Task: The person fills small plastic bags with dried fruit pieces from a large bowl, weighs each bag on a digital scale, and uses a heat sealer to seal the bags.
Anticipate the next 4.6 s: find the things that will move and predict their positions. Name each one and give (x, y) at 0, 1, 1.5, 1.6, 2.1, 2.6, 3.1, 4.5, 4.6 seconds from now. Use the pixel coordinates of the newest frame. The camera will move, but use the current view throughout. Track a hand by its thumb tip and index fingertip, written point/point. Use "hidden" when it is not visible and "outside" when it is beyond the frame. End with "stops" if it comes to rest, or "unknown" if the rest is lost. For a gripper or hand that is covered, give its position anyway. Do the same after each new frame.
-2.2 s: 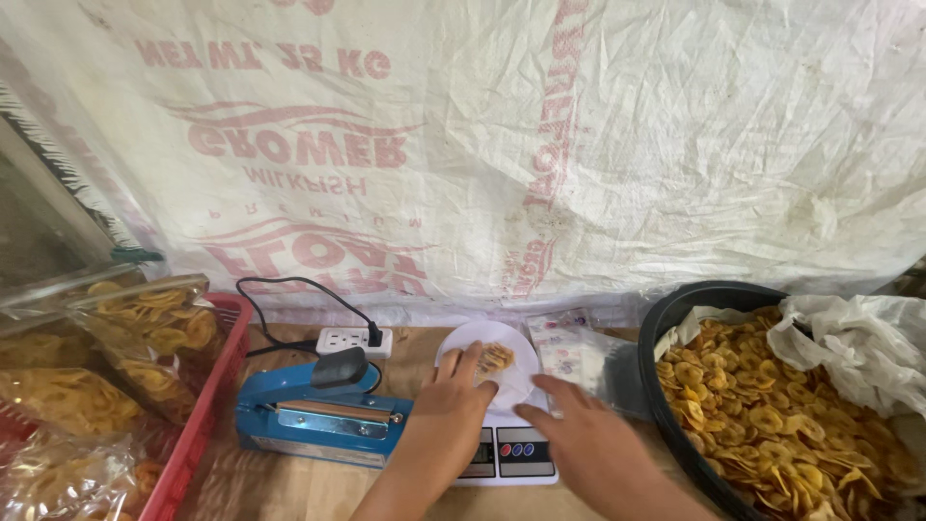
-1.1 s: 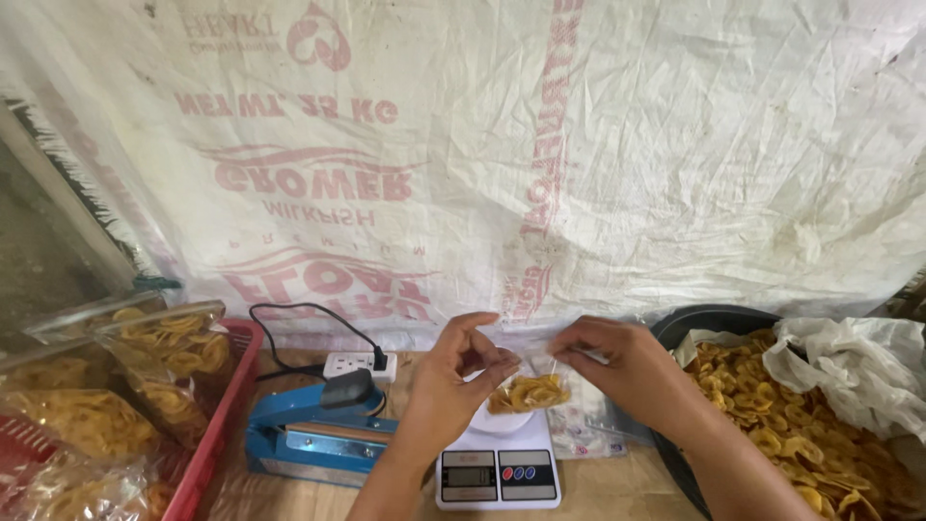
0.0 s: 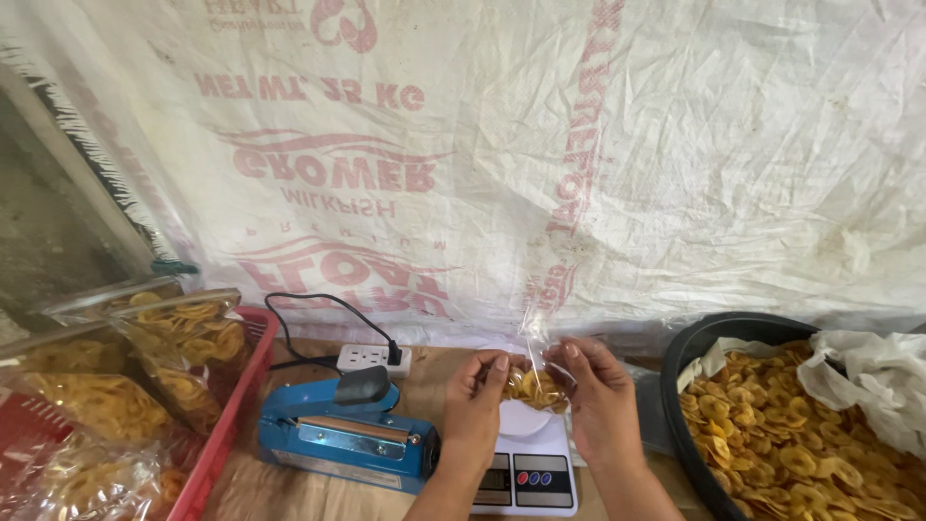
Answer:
small clear bag of dried fruit chips: (534, 382) (511, 379) (505, 376) (506, 372) (501, 374) (508, 379) (511, 394) (508, 373) (517, 373)
left hand: (506, 359)/(514, 358) (475, 353)/(482, 353) (460, 349)/(473, 345) (455, 347)/(468, 345) (451, 348)/(462, 348) (466, 352)/(475, 349) (487, 356)/(495, 355) (469, 349)/(475, 347) (472, 352)/(475, 354)
right hand: (574, 351)/(566, 344) (551, 362)/(541, 356) (546, 365)/(540, 364) (553, 362)/(547, 362) (559, 362)/(551, 362) (560, 364)/(541, 359) (552, 366)/(538, 359) (553, 365)/(543, 367) (562, 363)/(552, 360)

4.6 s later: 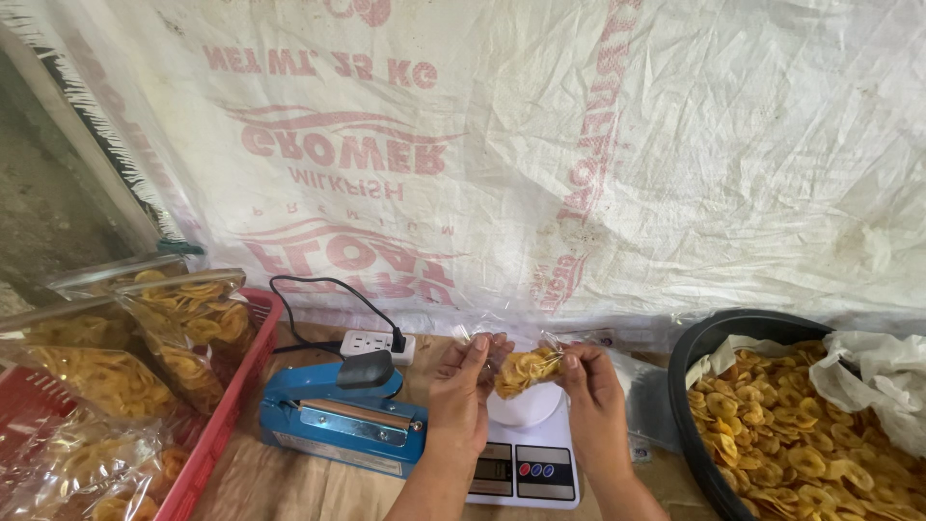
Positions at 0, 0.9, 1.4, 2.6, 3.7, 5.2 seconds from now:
small clear bag of dried fruit chips: (525, 365) (526, 390) (554, 378) (527, 387) (349, 422) (351, 424)
left hand: (481, 342)/(484, 345) (502, 349)/(519, 352) (523, 369)/(531, 362) (507, 354)/(516, 355) (333, 450)/(339, 426) (366, 441)/(330, 420)
right hand: (572, 356)/(561, 353) (568, 360)/(558, 348) (604, 346)/(592, 342) (571, 369)/(556, 350) (377, 441)/(343, 431) (401, 418)/(394, 393)

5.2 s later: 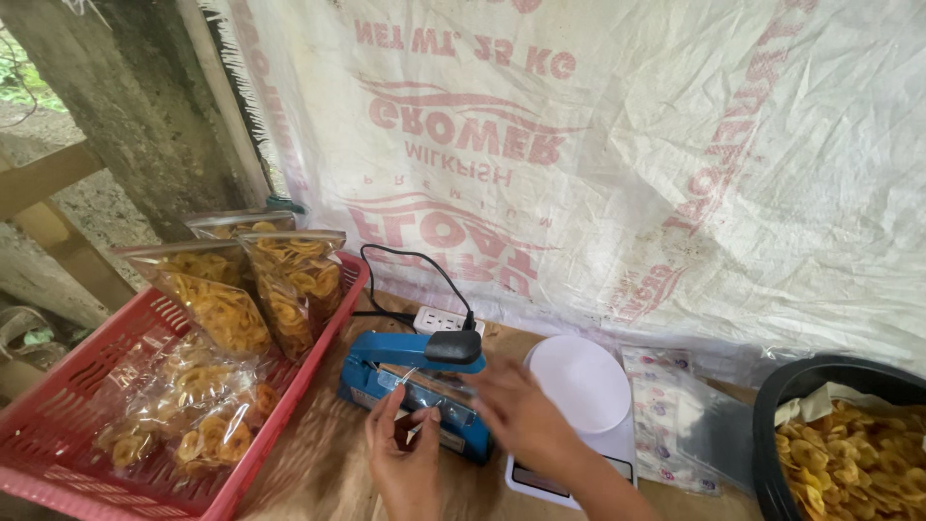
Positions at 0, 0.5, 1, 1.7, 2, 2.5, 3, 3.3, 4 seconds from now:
small clear bag of dried fruit chips: (424, 394) (423, 390) (428, 386) (428, 386) (426, 387) (416, 387) (415, 391) (431, 392) (442, 373)
right hand: (476, 397)/(471, 372) (520, 427)/(518, 415) (513, 446)/(516, 427) (511, 443)/(513, 428) (524, 429)/(522, 400) (449, 407)/(434, 374) (443, 398)/(421, 371) (500, 332)/(482, 298) (484, 408)/(465, 376)

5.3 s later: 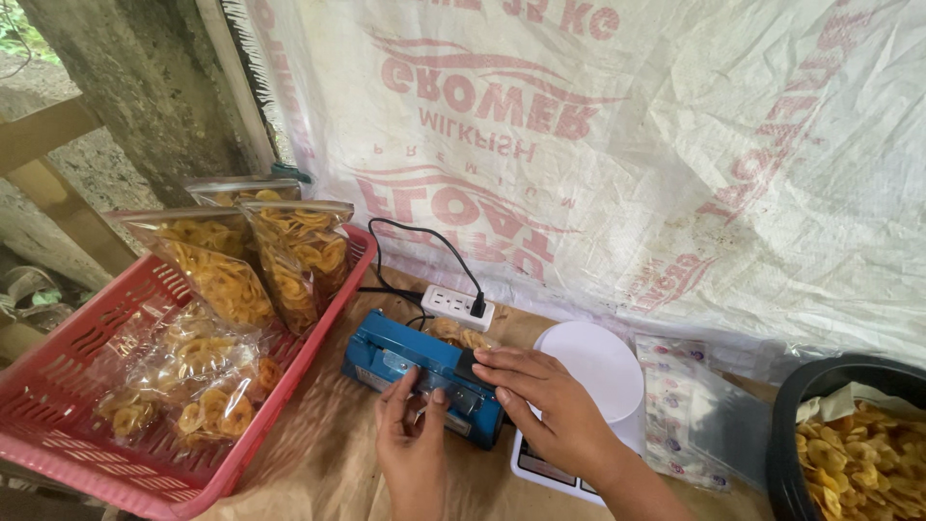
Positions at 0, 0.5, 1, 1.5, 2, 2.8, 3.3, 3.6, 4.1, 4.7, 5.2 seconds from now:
small clear bag of dried fruit chips: (450, 356) (453, 355) (449, 356) (447, 374) (500, 401) (527, 453) (504, 445) (490, 447) (504, 451) stops
left hand: (440, 395)/(417, 370) (444, 397)/(414, 367) (444, 396)/(410, 367) (446, 390)/(410, 357) (523, 414)/(485, 368) (523, 447)/(514, 410) (485, 439)/(479, 406) (458, 418)/(466, 416) (497, 449)/(499, 423) (490, 447)/(492, 424) (486, 453)/(489, 430)
right hand: (501, 394)/(478, 371) (501, 394)/(478, 369) (496, 394)/(475, 367) (474, 356)/(457, 323) (510, 445)/(519, 381) (568, 447)/(548, 424) (553, 413)/(530, 411) (527, 426)/(516, 417) (534, 435)/(524, 412) (525, 453)/(518, 434) (551, 407)/(533, 404)

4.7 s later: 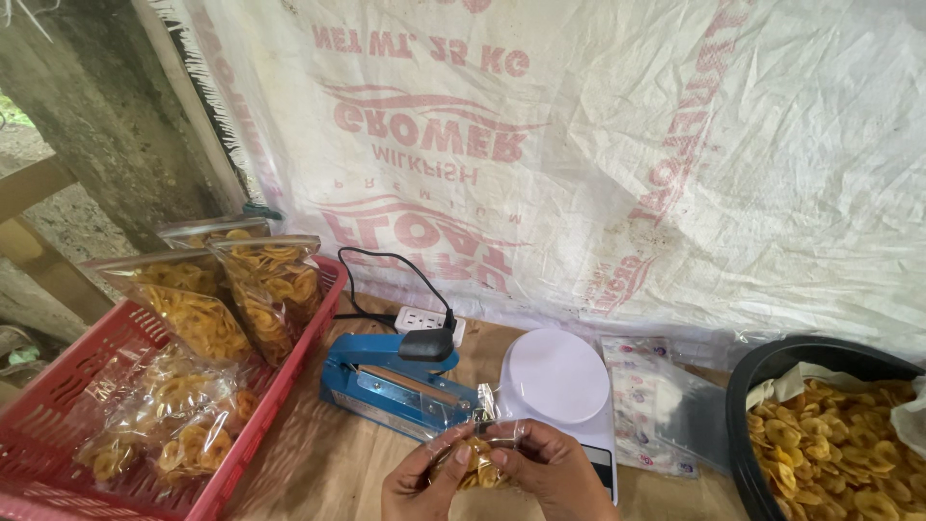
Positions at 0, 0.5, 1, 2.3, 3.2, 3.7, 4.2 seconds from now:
small clear bag of dried fruit chips: (479, 457) (478, 457) (493, 350) (411, 388) (401, 390) (410, 386) (417, 391)
left hand: (464, 452)/(466, 430) (463, 459)/(466, 437) (376, 437)/(382, 419) (399, 403)/(393, 384) (396, 406)/(392, 390) (403, 404)/(390, 391) (406, 401)/(389, 387)
right hand: (497, 454)/(491, 437) (515, 406)/(499, 406) (502, 305)/(505, 298) (449, 424)/(431, 410) (412, 397)/(379, 365) (433, 385)/(420, 356) (431, 384)/(412, 353)

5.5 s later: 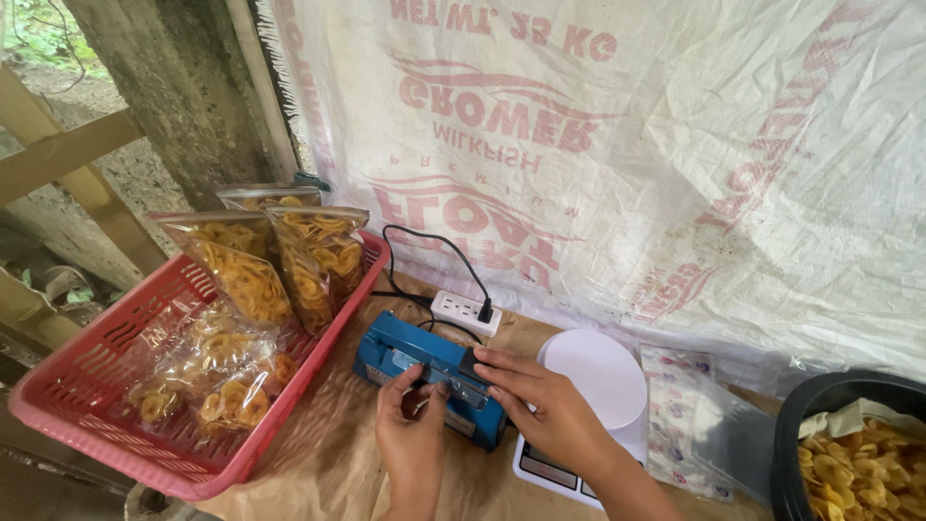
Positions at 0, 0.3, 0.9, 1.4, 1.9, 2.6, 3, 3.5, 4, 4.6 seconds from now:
small clear bag of dried fruit chips: (454, 382) (454, 381) (455, 383) (455, 384) (453, 375) (563, 374) (610, 385) (608, 396) stops
left hand: (440, 389)/(420, 370) (440, 388)/(420, 369) (440, 389)/(420, 370) (440, 390)/(421, 369) (440, 381)/(420, 360) (554, 351)/(536, 338) (603, 338)/(565, 296) (594, 375)/(597, 365) stops
right hand: (492, 394)/(475, 367) (492, 393)/(476, 370) (500, 394)/(478, 372) (500, 395)/(478, 372) (488, 373)/(467, 348) (550, 399)/(565, 347) (620, 373)/(606, 355) (614, 386)/(602, 365) (602, 391)/(593, 369) (608, 388)/(595, 375)

